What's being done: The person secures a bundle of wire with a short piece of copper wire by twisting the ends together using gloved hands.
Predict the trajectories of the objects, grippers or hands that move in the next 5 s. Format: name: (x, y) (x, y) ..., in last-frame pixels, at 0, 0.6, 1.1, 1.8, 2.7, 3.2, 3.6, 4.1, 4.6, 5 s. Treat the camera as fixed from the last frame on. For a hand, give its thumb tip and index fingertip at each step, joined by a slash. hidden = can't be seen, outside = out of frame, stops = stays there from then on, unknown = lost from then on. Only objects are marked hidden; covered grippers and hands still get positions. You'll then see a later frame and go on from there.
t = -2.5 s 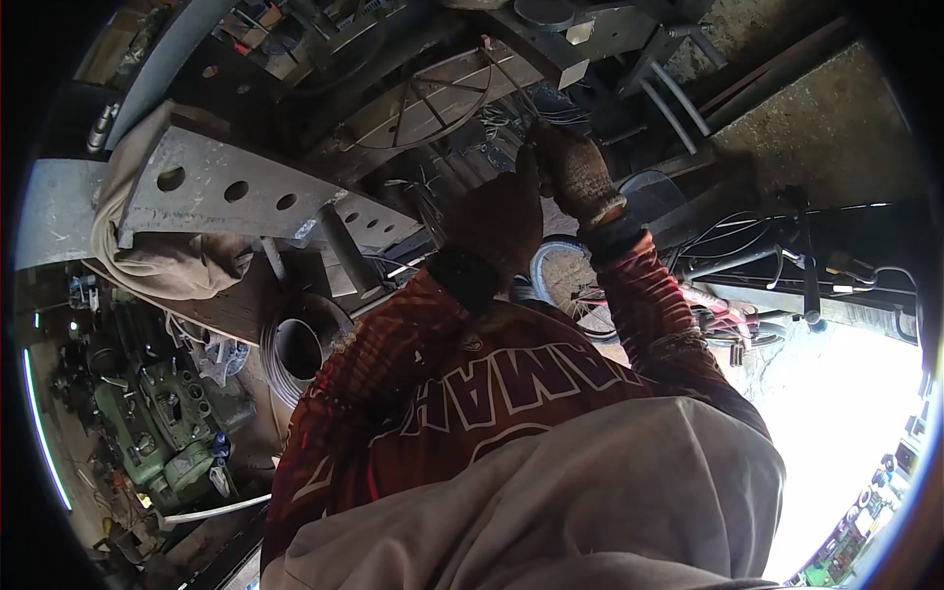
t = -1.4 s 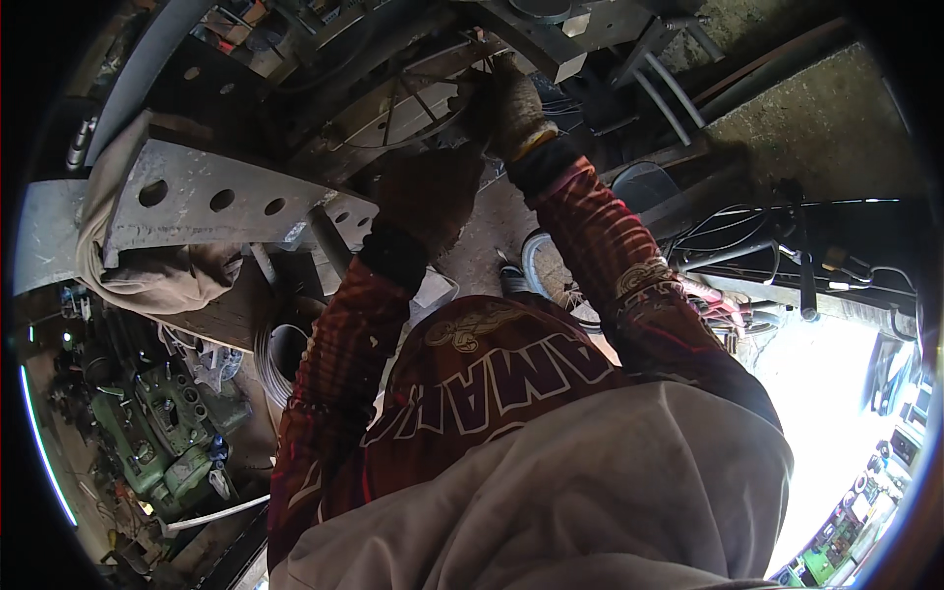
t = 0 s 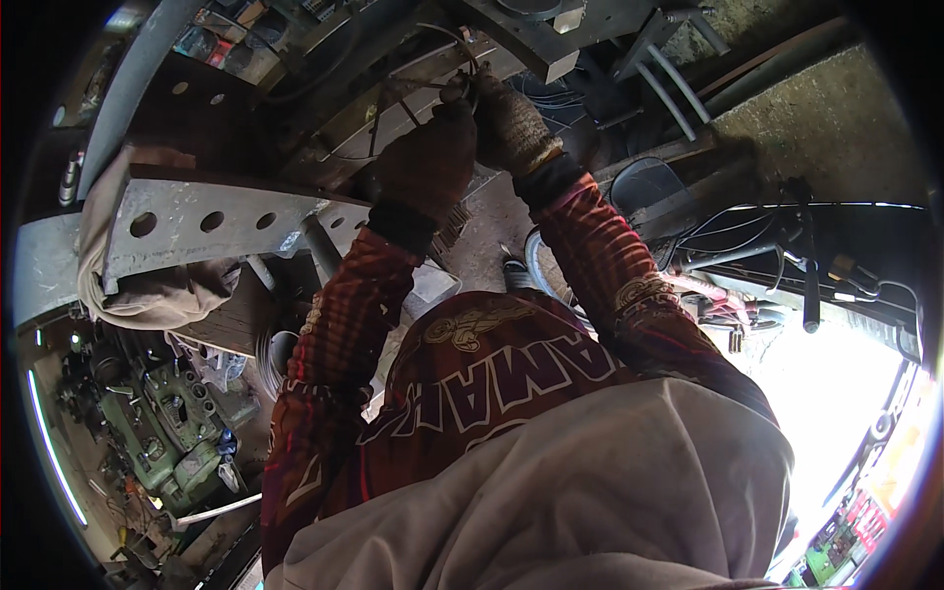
thin metal rod bent into a curve: (474, 68) (479, 67) (475, 63) (474, 77) (495, 73) (500, 100) (492, 94) (498, 92) (372, 168) (365, 248)
left hand: (466, 127)/(453, 112) (461, 125)/(458, 103) (476, 108)/(466, 86) (465, 131)/(460, 104) (461, 170)/(462, 158) (485, 207)/(467, 158) (422, 183)/(426, 161) (442, 192)/(447, 172) (357, 296)/(349, 271) (274, 399)/(267, 385)
right hand: (475, 76)/(449, 76) (454, 102)/(447, 92) (464, 105)/(456, 90) (470, 117)/(463, 92) (489, 101)/(498, 72) (496, 128)/(487, 135) (469, 119)/(458, 132) (484, 125)/(474, 126) (404, 216)/(401, 212) (383, 275)/(388, 262)

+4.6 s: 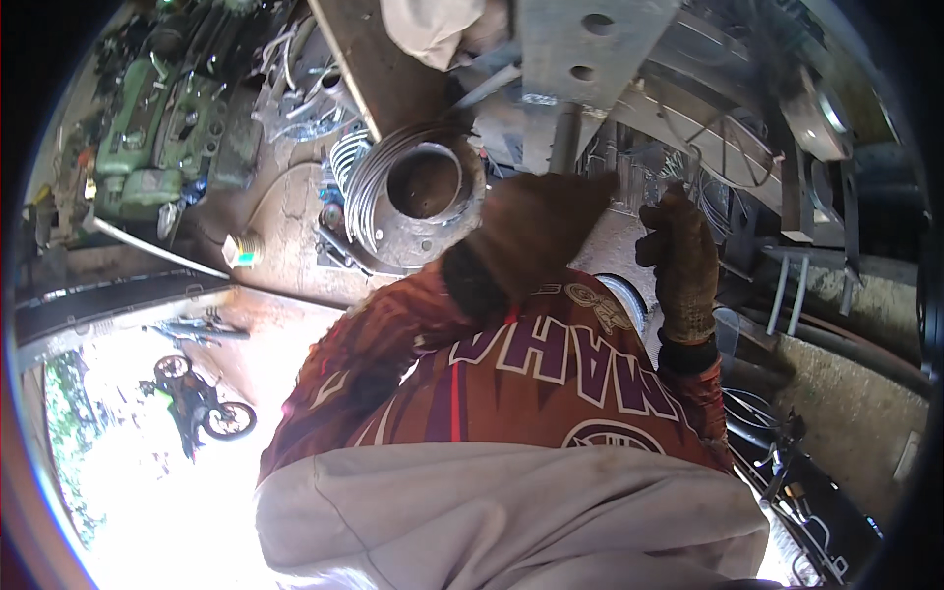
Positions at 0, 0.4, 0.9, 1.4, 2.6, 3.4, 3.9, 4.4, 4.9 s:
thin metal rod bent into a curve: (693, 156) (590, 177) (585, 229) (597, 272) hidden hidden hidden hidden hidden
left hand: (592, 210)/(606, 187) (343, 194)/(346, 177) (351, 182)/(346, 164) (590, 167)/(606, 138) (649, 95)/(682, 72) (698, 107)/(712, 95) (699, 108)/(709, 102) (707, 117)/(721, 110) (715, 128)/(719, 120)
right hand: (686, 209)/(662, 196) (588, 211)/(584, 202) (578, 247)/(576, 241) (569, 286)/(572, 271) (662, 200)/(667, 197) unknown

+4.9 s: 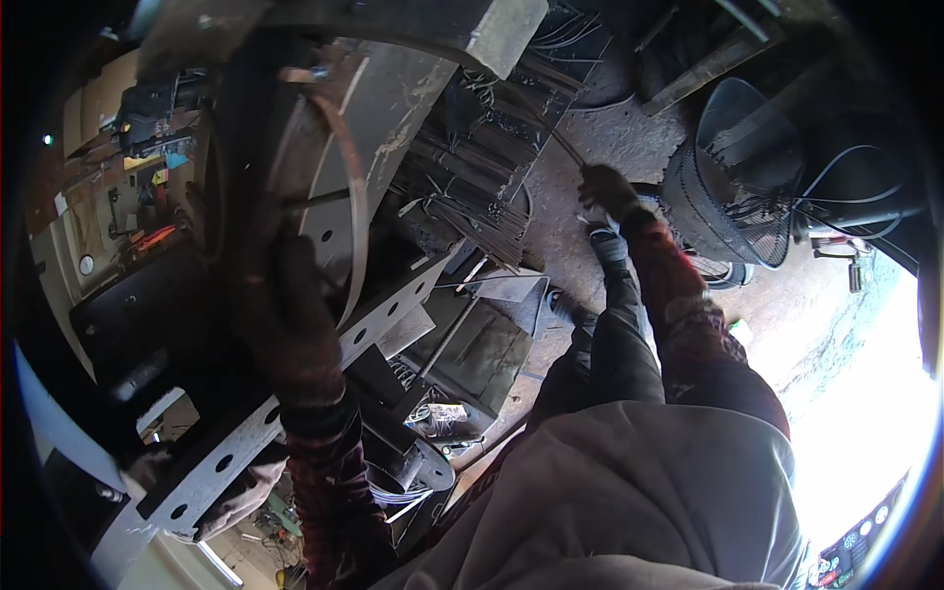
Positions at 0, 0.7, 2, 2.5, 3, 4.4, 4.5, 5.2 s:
thin metal rod with hooked end: (561, 139) (537, 229) (487, 106) (470, 108) (476, 130) (375, 113) (365, 115) (379, 96)
straight thin metal rod: (555, 137) (502, 231) (260, 177) (248, 183) (248, 183) (247, 183) (242, 192) (235, 197)
left hand: (290, 238)/(284, 205) (510, 401)/(453, 315) (281, 223)/(265, 221) (268, 210)/(276, 218) (272, 209)/(278, 218) (296, 218)/(283, 203) (292, 222)/(279, 209) (286, 232)/(272, 217)
right hand: (582, 166)/(574, 174) (584, 398)/(571, 377) (634, 172)/(566, 117) (600, 217)/(572, 172) (560, 185)/(537, 173) (363, 215)/(363, 179) (359, 208)/(360, 175) (351, 184)/(361, 145)

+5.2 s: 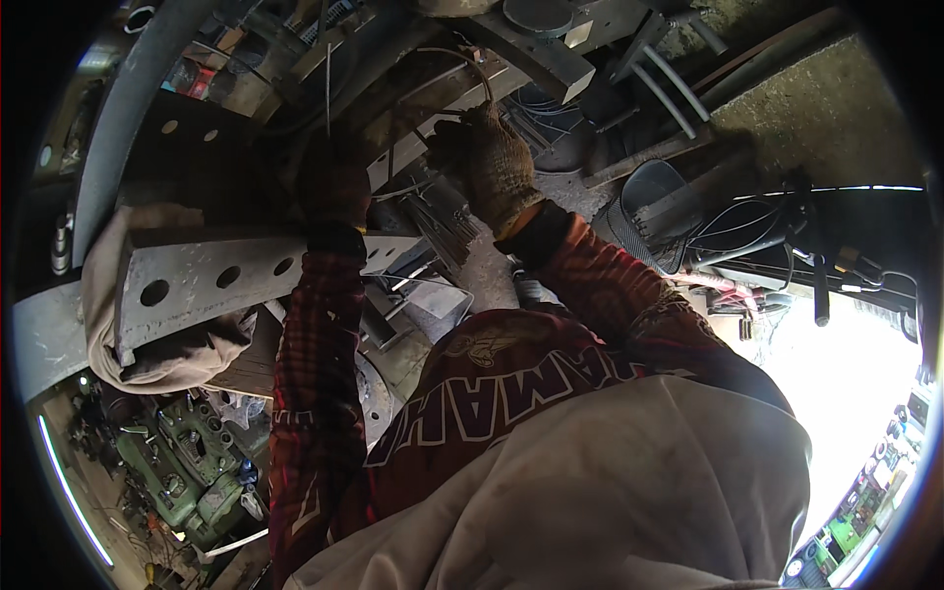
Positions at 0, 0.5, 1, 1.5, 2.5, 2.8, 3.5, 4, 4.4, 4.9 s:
thin metal rod with hooked end: (487, 88) (480, 79) (474, 109) (483, 174) (556, 145) (545, 143) (548, 137) (523, 120) (525, 130) (511, 115)
straight thin metal rod: (327, 100) (329, 104) (406, 121) (448, 259) hidden hidden (299, 139) (314, 175) stops
left hand: (349, 144)/(342, 130) (353, 138)/(341, 133) (428, 183)/(430, 154) (456, 272)/(455, 250) (323, 154)/(299, 146) (310, 141)/(284, 141) (366, 141)/(347, 122) (535, 223)/(515, 204) (523, 230)/(503, 225) (484, 228)/(475, 220)
right hand: (454, 122)/(450, 110) (488, 82)/(458, 103) (483, 136)/(478, 140) (460, 226)/(449, 211) (559, 117)/(539, 125) (566, 122)/(544, 132) (547, 128)/(538, 130) (529, 134)/(516, 138) (524, 135)/(507, 141) (531, 88)/(480, 104)

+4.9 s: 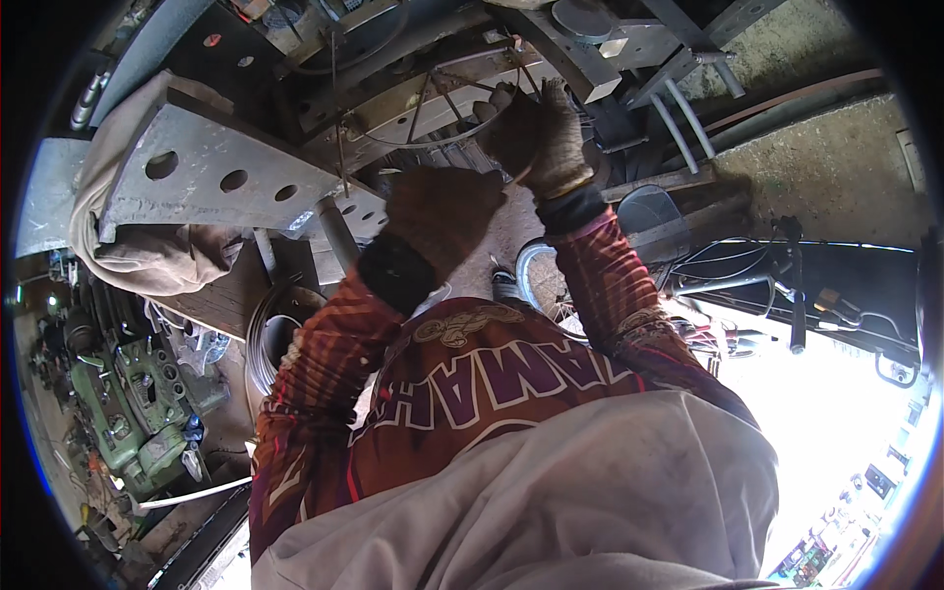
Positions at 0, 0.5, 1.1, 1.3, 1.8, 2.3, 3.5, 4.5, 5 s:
thin metal rod with hooked end: (537, 100) (524, 85) (519, 76) (520, 86) (514, 77) (520, 74) (508, 67) (512, 80) (509, 81)
left hand: (489, 197)/(481, 188) (468, 174)/(466, 162) (494, 139)/(492, 128) (503, 137)/(496, 125) (488, 130)/(475, 123) (513, 117)/(503, 105) (491, 119)/(491, 100) (465, 129)/(472, 107) (485, 136)/(470, 126)
right hand: (559, 83)/(509, 86) (539, 67)/(505, 77) (518, 69)/(486, 74) (526, 87)/(492, 85) (497, 94)/(482, 90) (492, 113)/(491, 91) (507, 75)/(473, 88) (504, 96)/(481, 98) (500, 98)/(487, 93)

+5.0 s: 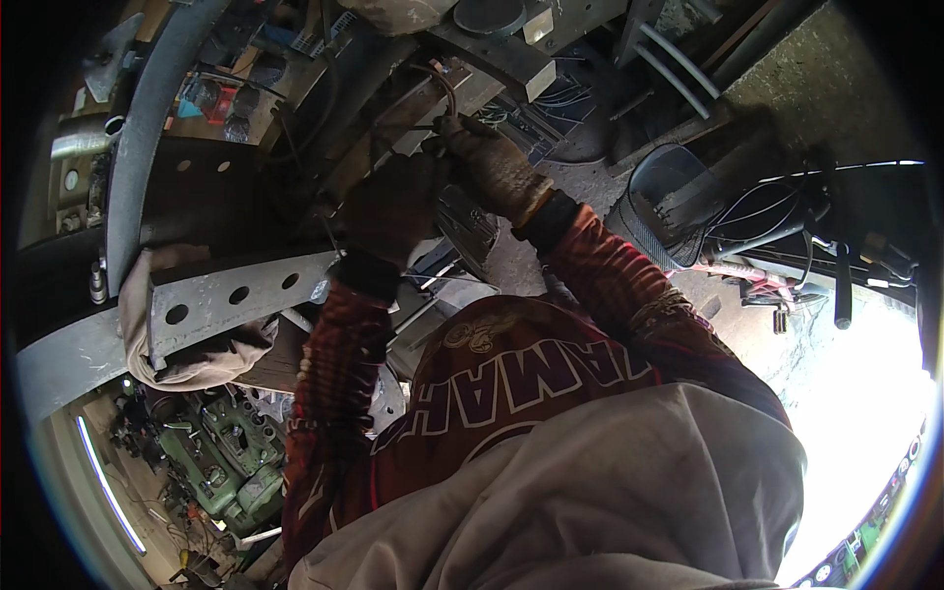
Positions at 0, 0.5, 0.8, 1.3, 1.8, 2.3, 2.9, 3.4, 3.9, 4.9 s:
thin metal rod with hooked end: (451, 106) (458, 98) (461, 106) (456, 118) (458, 114) (456, 121) (393, 139) (398, 160) (488, 128) (473, 106)
left hand: (448, 170)/(431, 165) (460, 145)/(450, 144) (447, 172)/(435, 162) (424, 184)/(416, 181) (423, 181)/(415, 177) (427, 184)/(420, 168) (299, 197)/(381, 171) (362, 239)/(385, 210) (466, 205)/(461, 176) (469, 180)/(467, 155)
right hand: (447, 129)/(437, 126) (463, 140)/(448, 118) (452, 136)/(443, 134) (447, 155)/(442, 140) (442, 143)/(442, 133) (473, 170)/(469, 134) (513, 114)/(498, 90) (535, 125)/(497, 111) (488, 165)/(473, 134) (474, 137)/(471, 112)

